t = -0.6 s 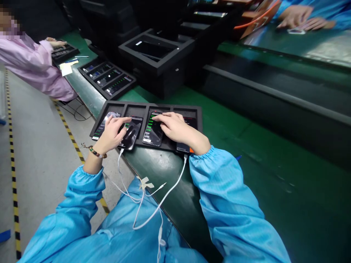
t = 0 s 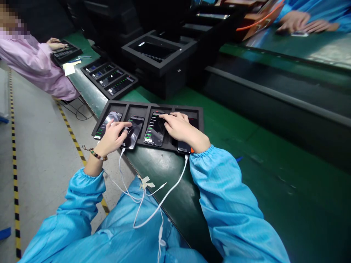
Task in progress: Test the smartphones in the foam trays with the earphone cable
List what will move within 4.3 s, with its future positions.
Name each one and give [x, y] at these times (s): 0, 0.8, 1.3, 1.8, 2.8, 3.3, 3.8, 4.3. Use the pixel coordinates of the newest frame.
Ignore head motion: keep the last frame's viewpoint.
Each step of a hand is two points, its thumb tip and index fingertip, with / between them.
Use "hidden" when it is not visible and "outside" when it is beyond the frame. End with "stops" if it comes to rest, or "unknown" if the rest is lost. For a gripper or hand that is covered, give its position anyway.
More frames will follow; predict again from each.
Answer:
left hand: [126, 130]/[133, 126] [127, 132]/[131, 124] [107, 128]/[110, 123] [99, 128]/[106, 125] [98, 126]/[104, 127] [96, 127]/[102, 128] [97, 129]/[103, 125] [97, 129]/[103, 125]

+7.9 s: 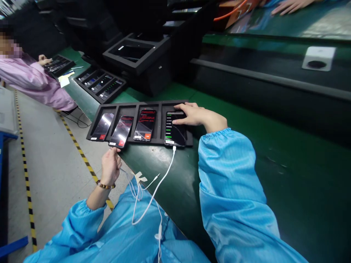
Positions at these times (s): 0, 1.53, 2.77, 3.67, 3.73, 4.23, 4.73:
black foam tray of phones: [139, 124] [139, 124] [136, 123] [162, 127] [162, 127] [155, 125] [151, 124]
white earphone cables: [137, 196] [150, 203] hidden [119, 182] [120, 182] [119, 180] [115, 178]
left hand: [118, 145]/[118, 151] [179, 142]/[178, 146] unknown
right hand: [170, 124]/[173, 108] [176, 111]/[175, 108] [184, 119]/[187, 123] [240, 154]/[231, 151] [238, 156]/[228, 150] [224, 153]/[218, 147] [210, 167]/[214, 163]

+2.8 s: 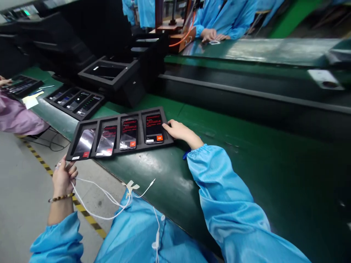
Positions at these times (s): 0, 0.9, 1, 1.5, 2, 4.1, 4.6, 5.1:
black foam tray of phones: [120, 134] [145, 134] [145, 134] [138, 133] [134, 134] [240, 153] stops
black foam tray of phones: [75, 102] [75, 102] [75, 102] [75, 102] [75, 102] [75, 102] [74, 104] [85, 120]
white earphone cables: hidden [110, 196] [110, 196] [110, 195] [107, 193] [128, 204] [114, 181] [119, 199]
blue pen: [185, 156] [185, 156] [185, 156] [185, 156] [181, 157] [247, 192] [169, 196] [171, 187]
smartphone with purple wallpaper: hidden hidden hidden hidden hidden [60, 104] [62, 100] [68, 116]
black smartphone: hidden hidden hidden hidden hidden [82, 109] [84, 108] [107, 119]
right hand: [162, 124]/[165, 128] [209, 145]/[203, 144] [208, 147]/[201, 144] [198, 147]/[193, 143] [190, 161]/[193, 157] [236, 191]/[228, 185] [159, 188]/[151, 183] [161, 180]/[156, 181]

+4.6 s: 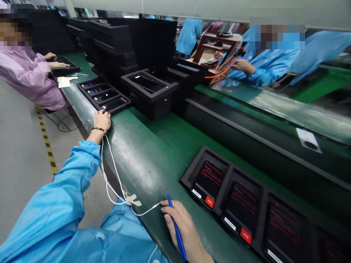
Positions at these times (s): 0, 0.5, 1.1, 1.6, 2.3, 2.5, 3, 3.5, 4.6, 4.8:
black foam tray of phones: [103, 96] [110, 116] [104, 137] [129, 147] [133, 150] [135, 148] [142, 148] stops
white earphone cables: [112, 183] [117, 207] [111, 207] [112, 210] [97, 206] [97, 217] [110, 217] [110, 218] stops
blue pen: [177, 228] [180, 219] [167, 208] [175, 190] [117, 155] [125, 154] [127, 155] [124, 148] [125, 154] [124, 154]
smartphone with purple wallpaper: [99, 91] [103, 110] [93, 135] [114, 144] [118, 143] [121, 145] [128, 143] [128, 143] [125, 147] [125, 147]
black smartphone: [113, 104] [133, 124] [137, 133] [164, 148] [164, 147] [164, 138] [172, 137] stops
left hand: [109, 115]/[110, 118] [135, 140]/[136, 143] [126, 150]/[123, 150] [144, 159]/[149, 166] [84, 145]/[81, 145] [85, 157]/[81, 162] [113, 153]/[107, 143] [114, 149]/[101, 138] [110, 152]/[103, 145] [109, 151]/[103, 145]
right hand: [165, 214]/[158, 204] [169, 205]/[163, 204] [156, 197]/[151, 191] [166, 180]/[160, 177] [108, 155]/[113, 149] [116, 154]/[118, 149] [121, 153]/[120, 150] [118, 147]/[118, 146] [117, 152]/[118, 153] [117, 153]/[117, 153]

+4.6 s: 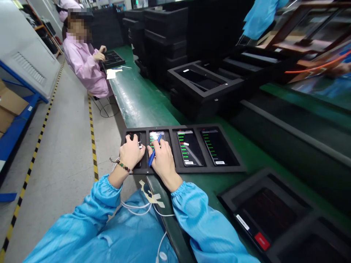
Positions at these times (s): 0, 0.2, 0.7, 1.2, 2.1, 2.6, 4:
blue pen: [155, 150] [154, 151] [156, 151] [158, 150] [177, 146] [220, 151] [244, 160]
smartphone with purple wallpaper: [157, 144] [158, 145] [157, 146] [158, 146] [164, 149] [164, 158] [166, 158]
black smartphone: [217, 147] [217, 147] [217, 147] [217, 147] [219, 146] [217, 143] [230, 159]
left hand: [142, 145]/[136, 137] [141, 144]/[136, 137] [127, 143]/[123, 141] [125, 140]/[124, 141] [125, 143]/[124, 142] stops
right hand: [149, 147]/[149, 148] [149, 148]/[148, 148] [150, 148]/[150, 147] [152, 147]/[152, 147] [169, 147]/[172, 141] [211, 146]/[217, 146] [223, 149]/[240, 159]

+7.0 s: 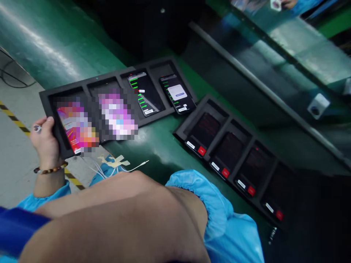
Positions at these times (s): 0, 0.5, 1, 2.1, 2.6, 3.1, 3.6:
white earphone cables: [96, 169] [100, 169] [103, 174] [99, 175] [94, 178] stops
blue pen: hidden hidden [205, 98] [188, 107] [126, 112] [135, 111] [138, 109]
left hand: [55, 122]/[48, 119] [56, 122]/[49, 119] [60, 121]/[54, 119] [41, 116]/[54, 117] [68, 120]/[74, 116] [65, 125]/[76, 121] [58, 123]/[71, 118]

